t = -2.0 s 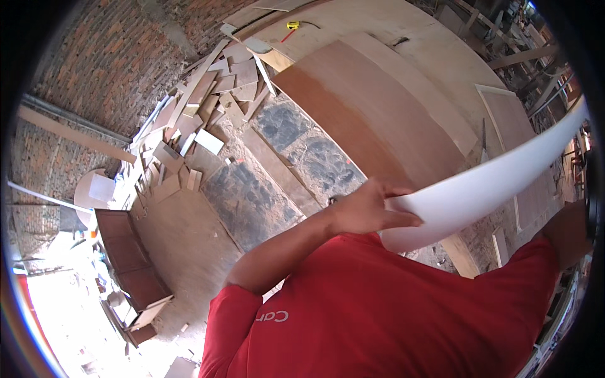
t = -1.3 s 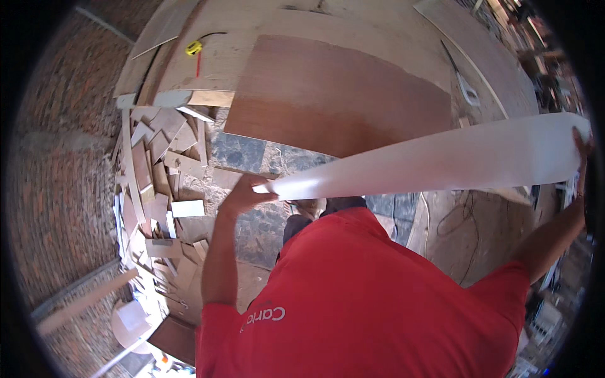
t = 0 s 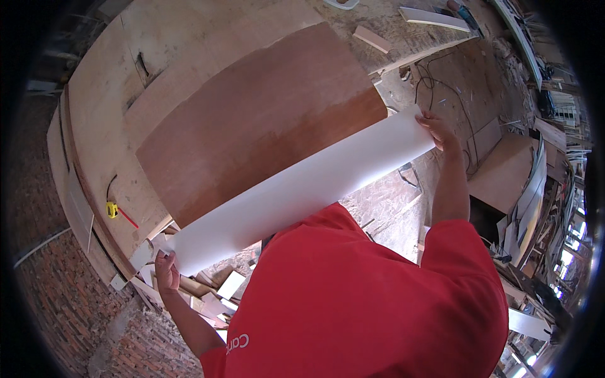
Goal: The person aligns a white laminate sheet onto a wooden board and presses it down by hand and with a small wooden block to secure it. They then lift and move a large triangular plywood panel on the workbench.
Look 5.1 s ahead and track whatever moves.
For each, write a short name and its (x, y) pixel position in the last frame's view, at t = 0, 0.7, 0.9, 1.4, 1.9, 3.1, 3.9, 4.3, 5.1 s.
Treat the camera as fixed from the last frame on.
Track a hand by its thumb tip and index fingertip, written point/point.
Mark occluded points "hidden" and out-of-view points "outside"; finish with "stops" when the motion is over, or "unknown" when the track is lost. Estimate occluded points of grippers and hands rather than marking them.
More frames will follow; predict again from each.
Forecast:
white laminate sheet: (301, 191) (283, 182) (282, 179) (283, 175) (283, 174) (262, 167) (269, 172) (272, 171) (279, 175)
left hand: (173, 252)/(169, 242) (173, 237)/(179, 239) (174, 233)/(178, 231) (175, 229)/(180, 228) (176, 230)/(181, 232) (187, 245)/(170, 227) (192, 237)/(171, 219) (195, 237)/(173, 219) (193, 246)/(172, 227)
right hand: (415, 116)/(412, 113) (405, 95)/(404, 97) (402, 92)/(401, 95) (397, 91)/(396, 92) (396, 90)/(394, 94) (423, 70)/(423, 46) (421, 96)/(422, 70) (422, 98)/(423, 74) (403, 110)/(408, 95)

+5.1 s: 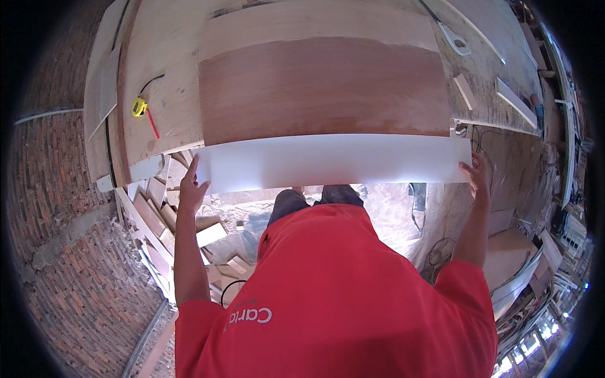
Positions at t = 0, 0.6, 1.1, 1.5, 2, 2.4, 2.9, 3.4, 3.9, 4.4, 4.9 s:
white laminate sheet: (335, 160) (333, 163) (335, 166) (347, 161) (347, 157) (348, 158) (333, 159) (332, 159) (332, 158) (333, 158) (347, 155)
right hand: (459, 164)/(468, 153) (457, 165)/(464, 155) (455, 167)/(463, 157) (454, 165)/(462, 154) (449, 159)/(456, 148) (449, 158)/(456, 148) (450, 157)/(456, 147) (450, 158)/(457, 148) (451, 158)/(456, 149) (447, 160)/(457, 151) (442, 158)/(448, 149)

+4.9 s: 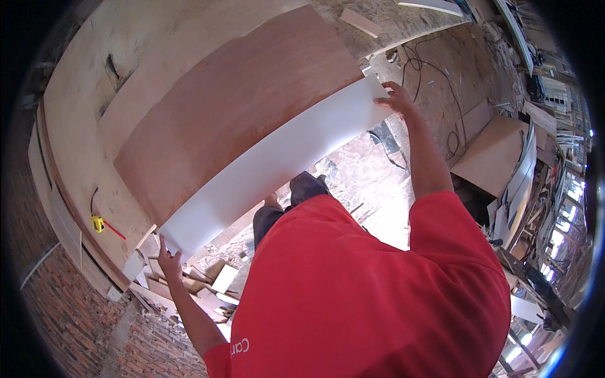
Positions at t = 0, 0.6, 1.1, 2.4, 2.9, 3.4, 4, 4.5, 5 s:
white laminate sheet: (276, 159) (261, 158) (271, 158) (278, 148) (290, 126) (296, 114) (295, 104) stops
brown wooden board: (236, 106) (236, 106) (236, 106) (230, 98) (244, 78) (249, 66) (250, 58) stops
small wooden block: (360, 23) (360, 23) (360, 23) (360, 23) (360, 23) (368, 6) (381, 12) (376, 114) (349, 170)
left hand: (181, 253)/(161, 234) (187, 234)/(164, 228) (241, 196)/(216, 178) (184, 234)/(181, 228) (193, 216)/(192, 210) (196, 202)/(196, 200) (185, 163)/(162, 159) (213, 101)/(200, 80) (214, 96)/(202, 75)
right hand: (374, 101)/(376, 88) (344, 106)/(356, 82) (300, 150)/(297, 115) (336, 127)/(334, 125) (350, 97)/(346, 96) (371, 15)/(380, 9) (380, 12)/(385, 7) (403, 107)/(368, 86) (379, 166)/(348, 123)

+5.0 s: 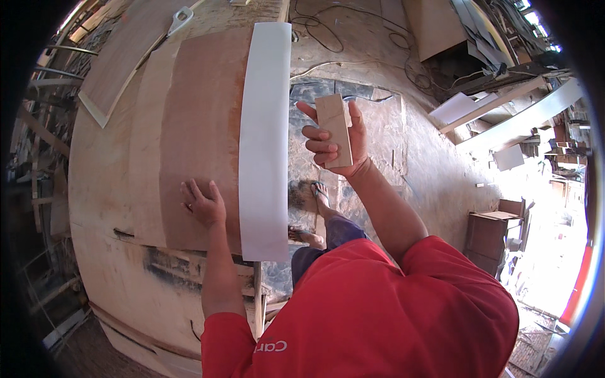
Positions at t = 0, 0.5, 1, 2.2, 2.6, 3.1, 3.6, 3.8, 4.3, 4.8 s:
small wooden block: (334, 130) (322, 129) (336, 135) (320, 139) (256, 193) (248, 127) (257, 42) (266, 28) (290, 15) (263, 207)
right hand: (351, 107)/(301, 105) (322, 122)/(315, 114) (321, 132)/(328, 122) (319, 147)/(316, 126) (249, 201)/(258, 185) (245, 139)/(257, 125) (251, 53)/(264, 45) (254, 36)/(267, 28) (291, 15)/(298, 12) (254, 215)/(262, 198)

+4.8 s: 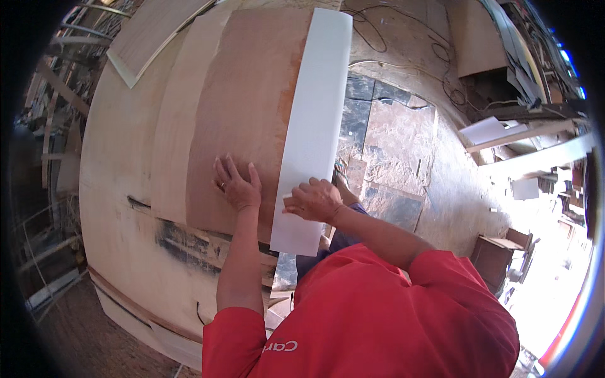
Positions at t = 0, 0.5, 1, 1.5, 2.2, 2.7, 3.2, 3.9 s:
small wooden block: (301, 200) (313, 113) (339, 27) (333, 18) (303, 155) (304, 264) (306, 117) (292, 241)
left hand: (250, 165)/(226, 156) (250, 171)/(226, 161) (247, 180)/(224, 167) (247, 180)/(223, 167) (247, 166)/(226, 156) (244, 163)/(224, 152) (241, 164)/(228, 154) (238, 163)/(227, 156)
right hand: (288, 207)/(299, 191) (298, 119)/(315, 111) (323, 27)/(335, 24) (317, 16)/(332, 18) (284, 161)/(308, 152) (286, 271)/(302, 260) (284, 125)/(308, 118) (275, 254)/(293, 243)

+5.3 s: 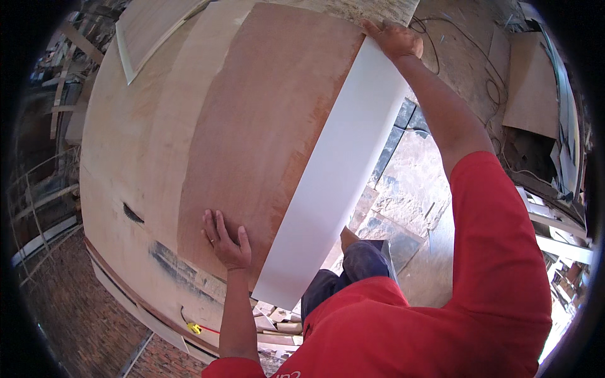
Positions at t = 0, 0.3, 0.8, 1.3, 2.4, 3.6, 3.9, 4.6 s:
small wooden block: (391, 34) (411, 29) (337, 179) (280, 307) (292, 258) (388, 24) (405, 46) (280, 277)
right hand: (360, 25)/(381, 27) (375, 18)/(394, 22) (312, 177)/(338, 172) (268, 307)/(284, 300) (274, 260)/(297, 254) (360, 14)/(380, 20) (363, 31)/(383, 36) (264, 281)/(282, 274)

